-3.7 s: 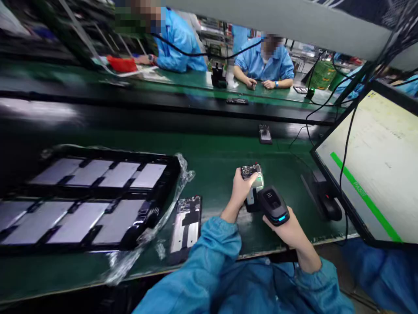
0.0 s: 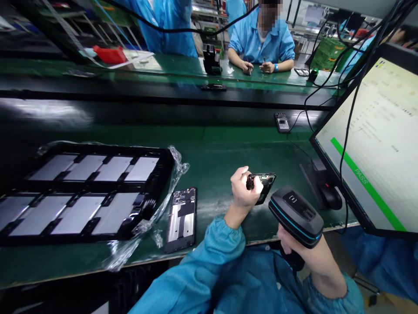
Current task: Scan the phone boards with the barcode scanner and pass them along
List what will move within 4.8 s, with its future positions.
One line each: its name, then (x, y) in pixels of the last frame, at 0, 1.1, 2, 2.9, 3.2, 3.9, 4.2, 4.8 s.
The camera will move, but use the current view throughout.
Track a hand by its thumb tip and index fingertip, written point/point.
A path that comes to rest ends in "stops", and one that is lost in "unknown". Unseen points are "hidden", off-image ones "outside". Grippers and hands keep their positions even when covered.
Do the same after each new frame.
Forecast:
black barcode scanner: hidden (297, 215) (274, 203) (293, 184) (283, 178) (290, 189) stops
phone with exposed board: (261, 187) (261, 187) (263, 177) (258, 183) (258, 184) (270, 191) (272, 190) (266, 185)
left hand: (256, 178)/(246, 169) (258, 173)/(254, 165) (260, 169)/(248, 150) (259, 173)/(251, 160) (260, 165)/(250, 155) (275, 170)/(261, 153) (279, 173)/(266, 155) (274, 166)/(258, 146)

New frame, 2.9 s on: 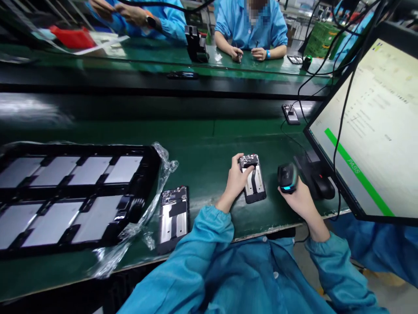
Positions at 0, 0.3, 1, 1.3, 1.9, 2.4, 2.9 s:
black barcode scanner: (287, 177) (277, 172) (287, 184) stops
phone with exposed board: (252, 178) (251, 179) (263, 187) (266, 185) (259, 181) (265, 185) (266, 187)
left hand: (253, 167)/(243, 154) (253, 159)/(242, 149) (268, 164)/(252, 147) (272, 167)/(257, 149) (266, 160)/(248, 140) (269, 165)/(255, 151) (262, 162)/(256, 155)
right hand: (279, 188)/(283, 181) (278, 177)/(277, 168) (278, 184)/(270, 184) (278, 183)/(275, 181) (304, 238)/(304, 241) (267, 194)/(262, 191) (261, 190)/(257, 191)

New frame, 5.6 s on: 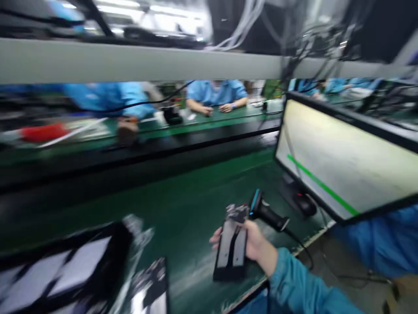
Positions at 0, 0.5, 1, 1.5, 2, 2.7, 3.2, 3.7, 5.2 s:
black barcode scanner: (263, 209) (263, 209) (263, 209) (267, 204) (259, 234) (277, 212) (265, 227) (263, 243) (247, 251)
phone with exposed board: (232, 242) (244, 240) (242, 225) (222, 216) (231, 205) (234, 154) stops
phone with exposed board: (150, 290) (150, 290) (150, 290) (150, 290) (150, 290) (160, 278) (166, 270) (187, 235) (212, 220)
flat gray phone battery: hidden hidden (242, 232) (226, 221) (235, 210) (234, 156) stops
right hand: (241, 220)/(223, 232) (243, 203)/(224, 226) unknown

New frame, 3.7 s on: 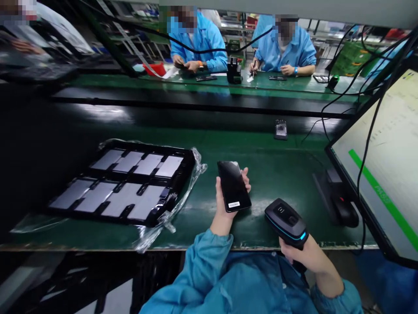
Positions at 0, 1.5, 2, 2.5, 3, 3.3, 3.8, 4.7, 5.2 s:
black barcode scanner: (286, 222) (269, 221) (273, 216) (286, 221) (300, 223) (306, 225) (301, 180) (304, 173) (308, 174)
phone with exposed board: (233, 186) (254, 182) (247, 183) (249, 192) (256, 194) (261, 192) (264, 193) stops
left hand: (220, 174)/(240, 169) (251, 176)/(257, 184) (251, 178)/(254, 183) (252, 181)/(255, 183) (255, 183)/(257, 184) (258, 183)/(259, 184) (271, 169)/(270, 175) stops
right hand: (280, 250)/(284, 250) (263, 240)/(264, 233) (257, 230)/(264, 229) (265, 239)/(271, 248) (280, 245)/(282, 246) (287, 248)/(289, 248) (293, 189)/(297, 191) (298, 182)/(302, 184) (302, 185)/(305, 186)

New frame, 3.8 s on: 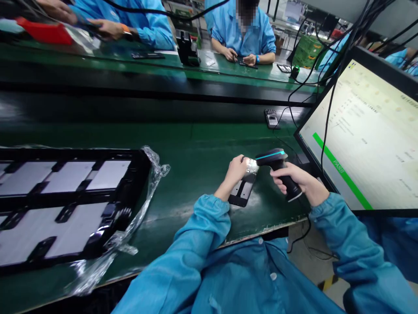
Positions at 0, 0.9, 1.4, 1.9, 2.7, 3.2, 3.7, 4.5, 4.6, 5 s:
black barcode scanner: (277, 164) (279, 157) (283, 158) (271, 158) (268, 154) (273, 172) (268, 191) (260, 169) (255, 167) (261, 165)
phone with exposed board: (244, 183) (245, 182) (245, 183) (247, 183) (247, 183) (251, 182) (256, 168) (252, 192) stops
left hand: (247, 159)/(247, 165) (248, 160)/(248, 166) (249, 160)/(249, 165) (250, 160)/(250, 166) (251, 159)/(250, 166) (252, 162)/(250, 163) (254, 163)/(248, 160) (247, 166)/(247, 163) (240, 166)/(241, 162) (5, 214)/outside
right hand: (271, 174)/(275, 175) (275, 167)/(279, 168) (278, 169)/(281, 169) (267, 166)/(272, 167) (266, 163)/(272, 164) (263, 189)/(270, 191) (254, 209)/(267, 219) (258, 178)/(256, 177) (256, 177)/(254, 176) (255, 168)/(252, 167)

